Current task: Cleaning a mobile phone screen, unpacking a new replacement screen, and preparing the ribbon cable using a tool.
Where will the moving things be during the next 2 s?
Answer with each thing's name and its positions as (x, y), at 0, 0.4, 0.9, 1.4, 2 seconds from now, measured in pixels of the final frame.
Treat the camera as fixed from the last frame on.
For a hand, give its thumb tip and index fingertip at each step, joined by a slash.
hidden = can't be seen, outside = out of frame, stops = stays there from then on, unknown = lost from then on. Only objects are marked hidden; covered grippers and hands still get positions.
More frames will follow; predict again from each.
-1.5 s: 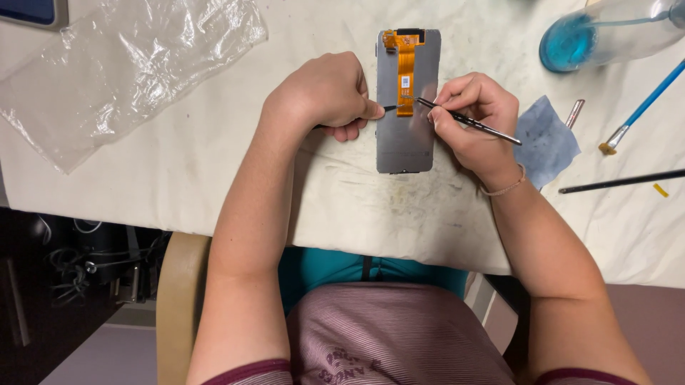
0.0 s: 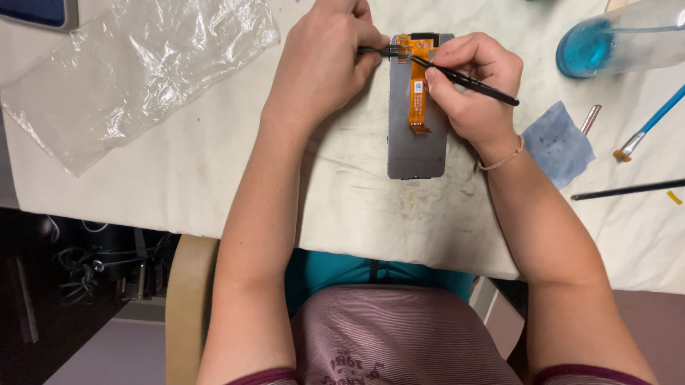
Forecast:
left hand: (373, 52)/(387, 48) (375, 51)/(381, 42) (366, 48)/(364, 61) (362, 53)/(360, 63) (367, 50)/(368, 60)

